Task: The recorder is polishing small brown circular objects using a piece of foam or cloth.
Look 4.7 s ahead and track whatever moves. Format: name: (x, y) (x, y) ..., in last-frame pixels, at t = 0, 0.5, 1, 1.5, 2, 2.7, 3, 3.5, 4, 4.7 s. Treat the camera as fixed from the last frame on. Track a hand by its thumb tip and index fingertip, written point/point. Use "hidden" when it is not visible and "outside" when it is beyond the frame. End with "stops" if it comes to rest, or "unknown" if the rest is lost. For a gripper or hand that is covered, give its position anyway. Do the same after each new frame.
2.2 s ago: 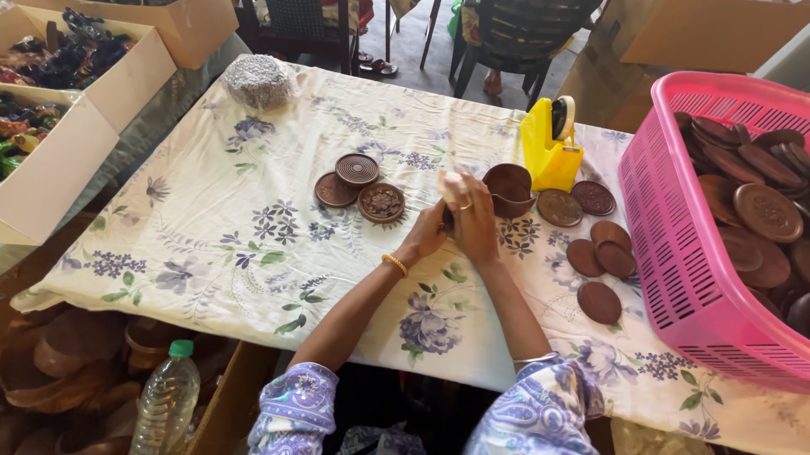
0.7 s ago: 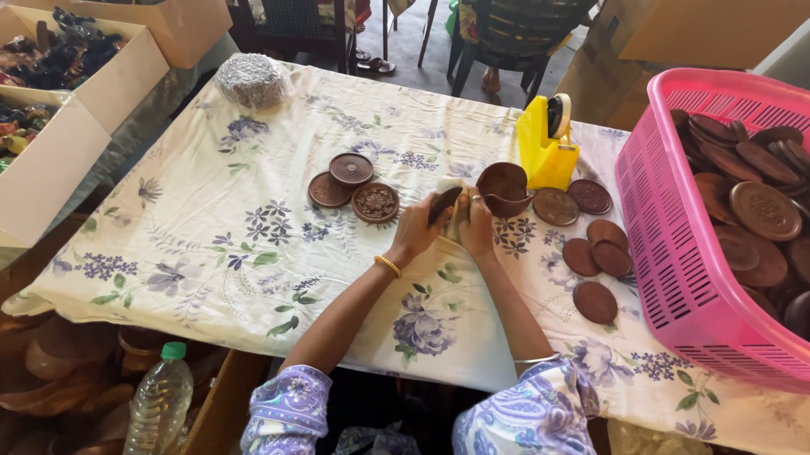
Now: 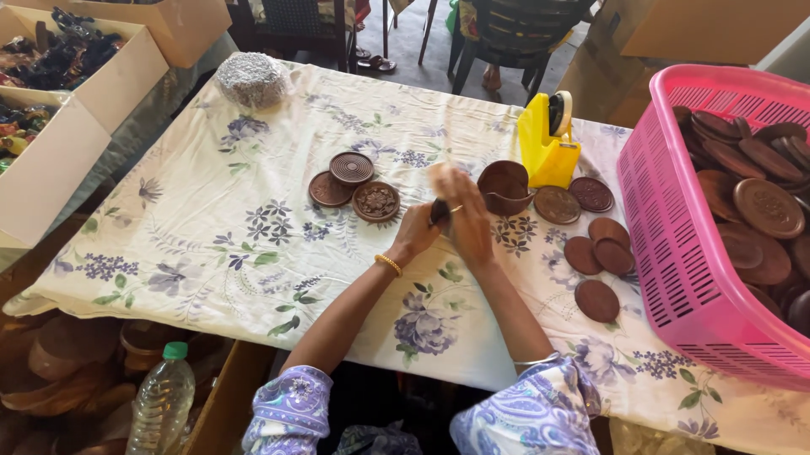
beige foam piece: (440, 176) (455, 187) (428, 189) (427, 186) (425, 195) (445, 192) (446, 185) (457, 187) (450, 185) (453, 181)
right hand: (447, 212)/(451, 172) (463, 193)/(464, 175) (436, 212)/(426, 186) (438, 209)/(425, 182) (436, 212)/(423, 189) (460, 199)/(453, 184) (455, 200)/(445, 183) (464, 206)/(452, 174) stops

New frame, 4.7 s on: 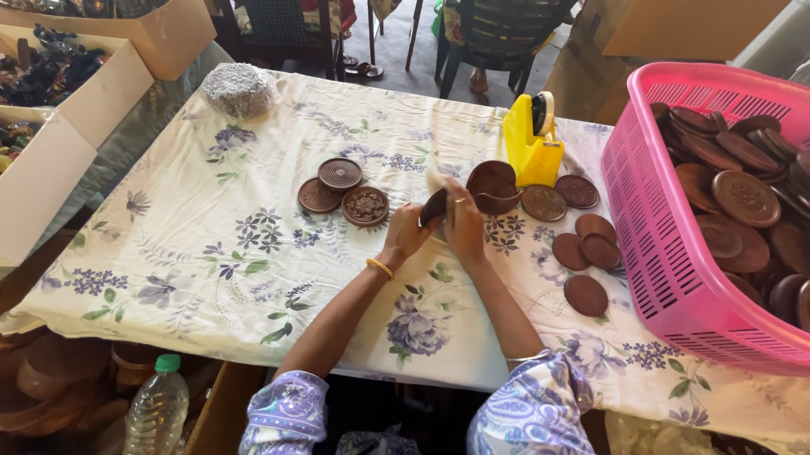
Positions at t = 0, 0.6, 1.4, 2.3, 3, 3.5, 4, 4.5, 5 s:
dark brown round coaster: (434, 207) (437, 208) (428, 206) (424, 212) (422, 217) (429, 203) (433, 199) (416, 189) (408, 208)
beige foam piece: (438, 182) (445, 185) (440, 189) (426, 190) (423, 201) (445, 209) (450, 209) (413, 230) (416, 195)
left hand: (439, 219)/(432, 219) (444, 218)/(434, 219) (440, 213)/(435, 207) (432, 214)/(428, 211) (427, 220)/(427, 217) (434, 211)/(429, 203) (439, 207)/(435, 197) (393, 177)/(423, 173) (383, 180)/(427, 174)
right hand: (447, 201)/(437, 177) (451, 203)/(447, 173) (449, 203)/(434, 182) (431, 210)/(419, 184) (431, 212)/(424, 194) (452, 198)/(452, 184) (453, 195)/(455, 182) (408, 221)/(411, 212) (409, 218)/(411, 190)

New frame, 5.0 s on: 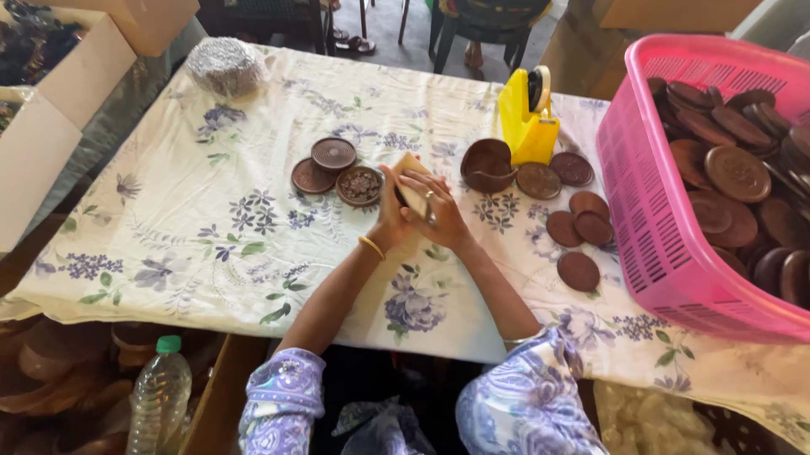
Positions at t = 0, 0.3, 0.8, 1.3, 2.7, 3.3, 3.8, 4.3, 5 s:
dark brown round coaster: (402, 193) (420, 194) (418, 178) (434, 180) (432, 190) (424, 189) (432, 175) (444, 175) (438, 199)
beige foam piece: (411, 181) (428, 175) (424, 183) (432, 176) (450, 166) (433, 174) (426, 185) (431, 191) (447, 187)
left hand: (377, 165)/(422, 159) (397, 159)/(439, 168) (408, 161)/(434, 157) (416, 164)/(447, 166) (417, 166)/(442, 167) (411, 169)/(443, 166) (409, 171)/(441, 164) (418, 172)/(446, 172) (429, 176)/(456, 176)
right hand: (405, 204)/(407, 176) (423, 189)/(417, 176) (427, 197)/(431, 186) (432, 195)/(427, 191) (439, 191)/(436, 175) (428, 200)/(425, 198) (423, 207)/(422, 188) (425, 203)/(428, 188) (441, 195)/(439, 185)

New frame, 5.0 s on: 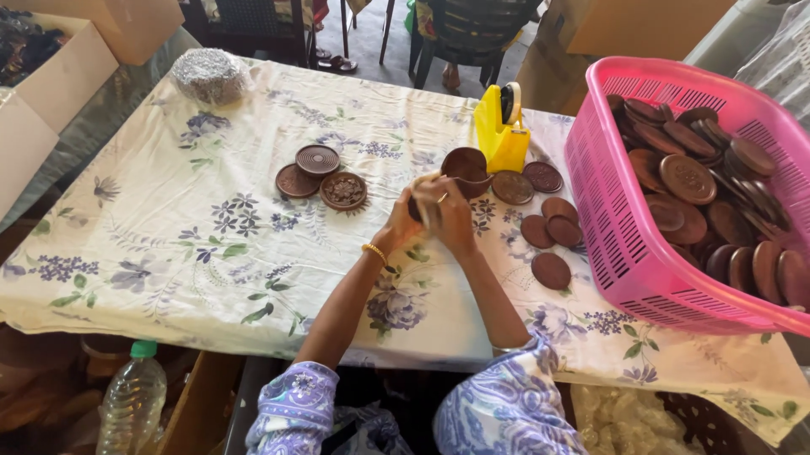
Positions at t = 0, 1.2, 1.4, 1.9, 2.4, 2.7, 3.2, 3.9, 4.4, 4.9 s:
dark brown round coaster: (418, 206) (417, 182) (412, 188) (408, 186) (426, 187) (420, 180) (422, 194) (431, 208) (418, 207) (430, 201)
beige foam piece: (427, 193) (413, 203) (424, 190) (419, 197) (413, 212) (416, 205) (415, 203) (441, 193) (429, 186) (443, 183)
left hand: (409, 184)/(435, 184) (392, 174)/(429, 182) (389, 172)/(420, 161) (385, 172)/(413, 160) (412, 179)/(424, 159) (401, 171)/(421, 160) (412, 175)/(435, 165) (448, 237)/(448, 202) (425, 222)/(429, 212) (435, 213)/(435, 194)
right hand: (421, 201)/(418, 191) (410, 207)/(407, 194) (416, 205)/(414, 196) (427, 207)/(421, 201) (406, 206)/(412, 195) (413, 203)/(416, 194) (417, 193)/(426, 182) (440, 188)/(441, 174) (421, 198)/(419, 186) (444, 183)/(446, 160)

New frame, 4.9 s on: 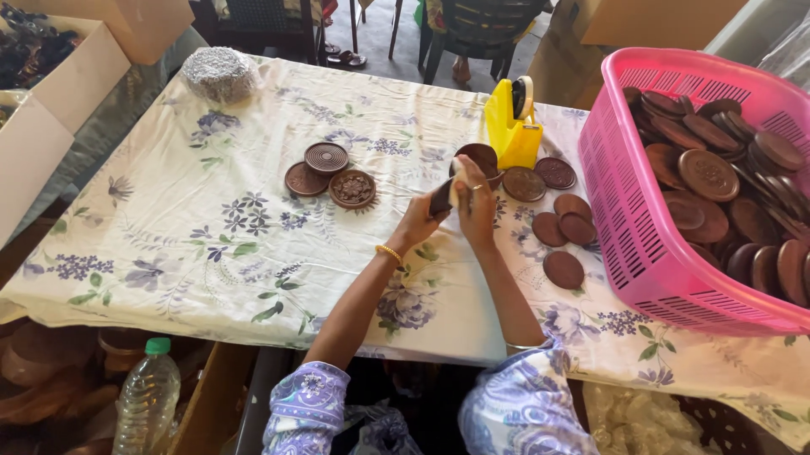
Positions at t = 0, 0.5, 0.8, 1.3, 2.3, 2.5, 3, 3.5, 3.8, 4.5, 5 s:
beige foam piece: (456, 181) (441, 192) (441, 194) (458, 182) (440, 183) (446, 183) (443, 184) (437, 184) (457, 177) (441, 183) (433, 192)
left hand: (447, 211)/(448, 192) (440, 216)/(445, 197) (433, 213)/(443, 185) (445, 208)/(448, 187) (440, 207)/(435, 189) (439, 203)/(436, 190) (440, 202)/(438, 191) (434, 203)/(434, 198) (441, 200)/(443, 185) (433, 201)/(436, 189) (435, 208)/(436, 200)
right hand: (456, 181)/(459, 158) (446, 191)/(441, 166) (442, 190)/(436, 168) (464, 180)/(461, 169) (446, 183)/(442, 166) (444, 182)/(441, 167) (437, 190)/(429, 178) (439, 190)/(437, 170) (459, 178)/(459, 171) (434, 192)/(431, 175) (433, 200)/(433, 182)

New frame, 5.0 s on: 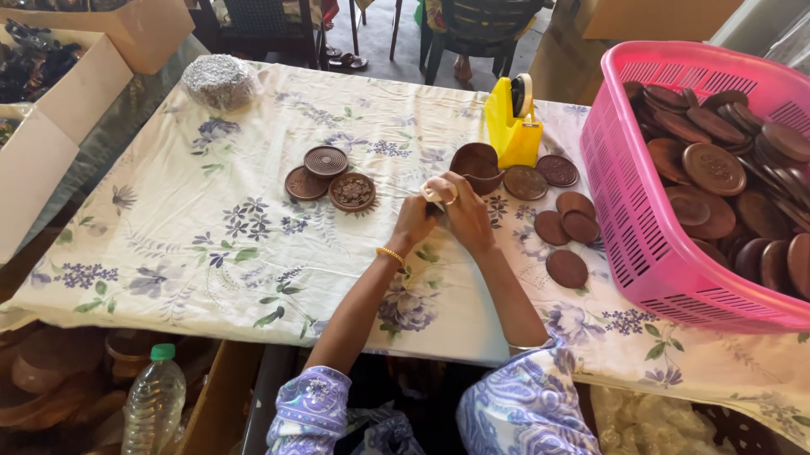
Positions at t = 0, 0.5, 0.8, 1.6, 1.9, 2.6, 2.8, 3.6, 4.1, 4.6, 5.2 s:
dark brown round coaster: (432, 206) (432, 194) (434, 202) (431, 205) (437, 189) (440, 175) (440, 189) (431, 192) (429, 181) (428, 195) (437, 183)
beige foam piece: (434, 191) (448, 186) (442, 188) (438, 190) (461, 177) (435, 183) (455, 172) (434, 194) (437, 180) (436, 193) (453, 178)
left hand: (438, 207)/(439, 198) (446, 202)/(441, 186) (447, 207)/(447, 202) (438, 206)/(440, 202) (449, 197)/(451, 191) (408, 183)/(438, 187) (423, 172)/(448, 170) (424, 170)/(441, 161) (415, 166)/(435, 167) (426, 174)/(440, 172) (411, 168)/(444, 171)
right hand: (435, 199)/(434, 181) (442, 188)/(440, 171) (450, 189)/(443, 176) (450, 191)/(436, 175) (456, 179)/(461, 159) (435, 192)/(432, 180) (451, 182)/(448, 169) (439, 193)/(434, 178) (439, 190)/(436, 178) (429, 196)/(427, 182) (450, 184)/(447, 173)

